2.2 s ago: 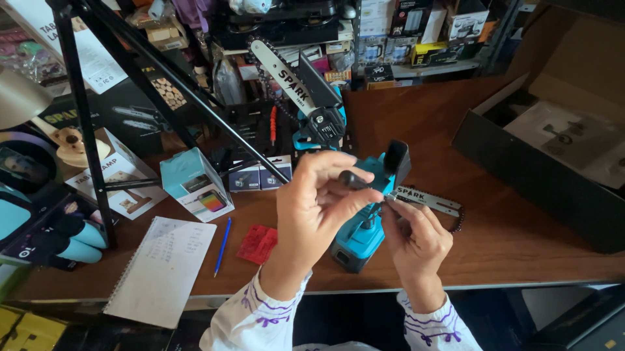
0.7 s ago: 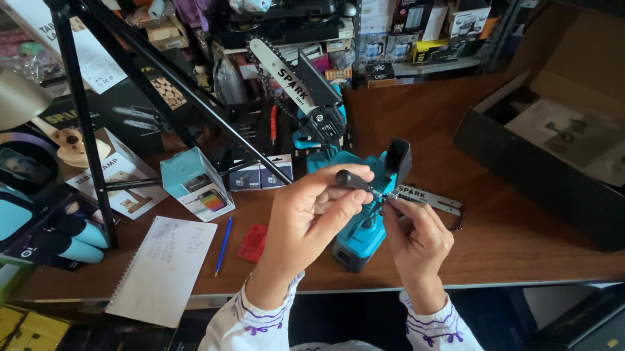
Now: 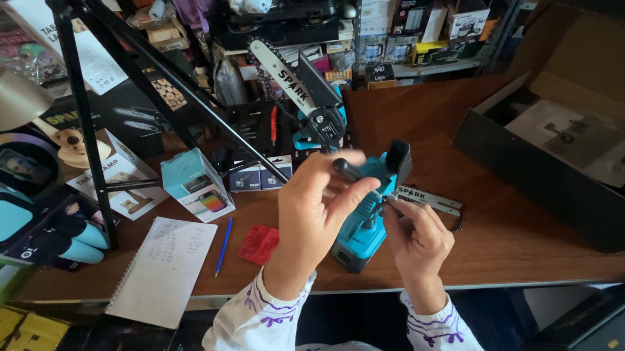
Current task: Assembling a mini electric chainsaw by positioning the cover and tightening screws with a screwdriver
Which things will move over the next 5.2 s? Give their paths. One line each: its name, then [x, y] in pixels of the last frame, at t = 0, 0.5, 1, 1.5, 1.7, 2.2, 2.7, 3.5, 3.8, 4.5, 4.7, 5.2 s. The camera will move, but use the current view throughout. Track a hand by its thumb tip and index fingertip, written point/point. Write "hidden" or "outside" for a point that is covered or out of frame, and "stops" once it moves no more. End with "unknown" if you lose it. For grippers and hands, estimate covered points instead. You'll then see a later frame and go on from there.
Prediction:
small black-handled screwdriver: [354, 176] [353, 182] [350, 185] [346, 188] [347, 189] [344, 192] [349, 189] [362, 195] [365, 185] [365, 183] [357, 177] [362, 182]
left hand: [375, 187]/[357, 166] [381, 193]/[355, 180] [380, 194]/[349, 185] [374, 197]/[347, 185] [373, 198]/[350, 186] [372, 199]/[349, 186] [375, 200]/[357, 183] [379, 200]/[374, 174] [376, 198]/[361, 170] [362, 193]/[366, 159] [375, 196]/[380, 174] [366, 195]/[359, 162]

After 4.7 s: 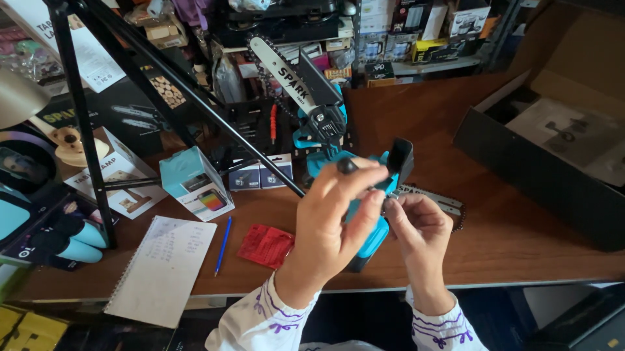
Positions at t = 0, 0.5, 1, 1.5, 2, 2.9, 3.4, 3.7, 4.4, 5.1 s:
left hand: [376, 195]/[381, 172] [368, 194]/[360, 160] [372, 193]/[366, 160] [368, 191]/[348, 157] [381, 195]/[366, 158] [367, 186]/[360, 160] [370, 191]/[362, 165] [355, 189]/[351, 156] [347, 187]/[348, 155] [345, 186]/[344, 162]

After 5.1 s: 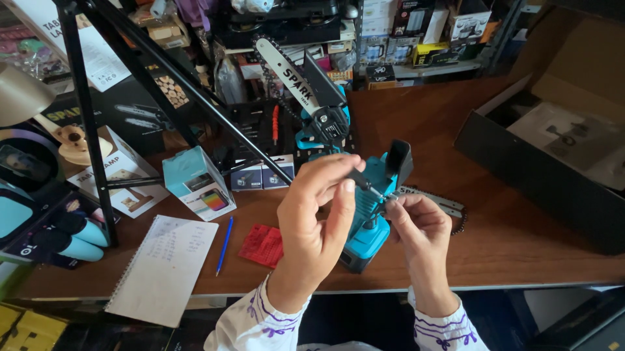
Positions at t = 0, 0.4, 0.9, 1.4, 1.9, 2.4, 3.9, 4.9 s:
small black-handled screwdriver: [361, 181] [356, 178] [353, 179] [358, 182] [351, 182] [353, 183] [351, 184] [347, 188]
left hand: [348, 186]/[348, 162] [361, 183]/[353, 174] [357, 186]/[339, 159] [348, 185]/[352, 157] [354, 188]/[346, 162] [347, 190]/[341, 160] [346, 190]/[342, 147] [346, 197]/[342, 168]

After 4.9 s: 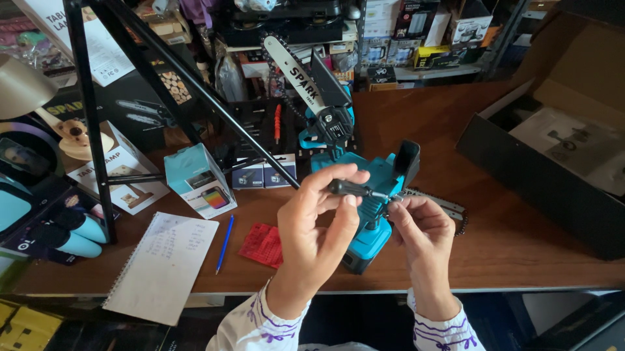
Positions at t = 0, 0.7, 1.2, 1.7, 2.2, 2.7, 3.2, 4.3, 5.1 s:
left hand: [353, 198]/[350, 169] [365, 190]/[348, 168] [349, 198]/[348, 167] [352, 194]/[342, 161] [369, 202]/[348, 163] [352, 199]/[343, 165] [362, 196]/[347, 160] [355, 200]/[341, 176] [355, 203]/[339, 180]

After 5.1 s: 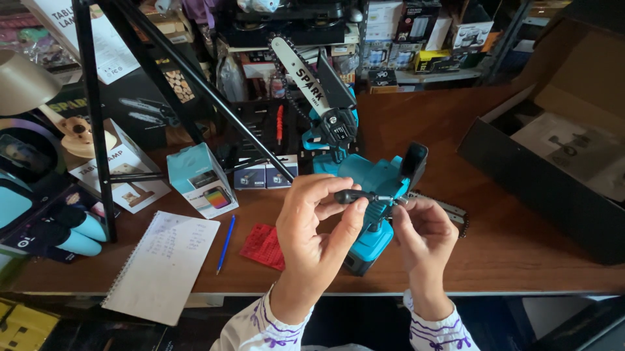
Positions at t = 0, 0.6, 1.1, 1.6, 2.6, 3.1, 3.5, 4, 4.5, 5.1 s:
small black-handled screwdriver: [356, 196] [359, 195] [363, 188] [370, 193] [372, 192] [367, 195] [368, 193] [370, 192] [367, 193] [365, 195]
left hand: [361, 205]/[346, 182] [364, 203]/[349, 179] [356, 202]/[345, 171] [371, 196]/[362, 181] [362, 201]/[359, 177] [368, 205]/[342, 174] [359, 204]/[351, 171] [370, 200]/[360, 177] [364, 203]/[358, 179] [373, 201]/[353, 178]

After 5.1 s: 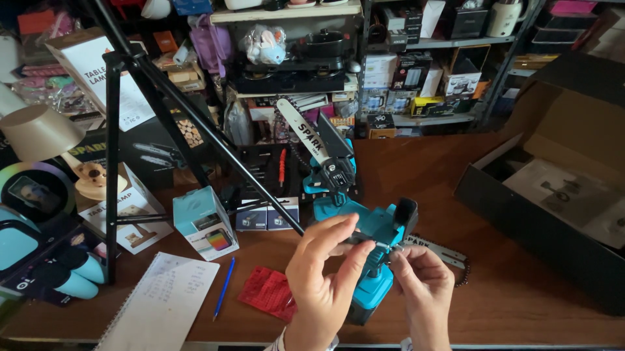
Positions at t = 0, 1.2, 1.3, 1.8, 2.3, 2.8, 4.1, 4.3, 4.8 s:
small black-handled screwdriver: [360, 239] [365, 251] [364, 250] [367, 254] [369, 253] [368, 246] stops
left hand: [368, 245]/[349, 223] [384, 260]/[359, 239] [381, 261]/[361, 236] [375, 260]/[360, 243] [374, 261]/[374, 242] [385, 257]/[369, 225] [374, 256]/[372, 225] [371, 252]/[375, 233] [388, 258]/[373, 231]

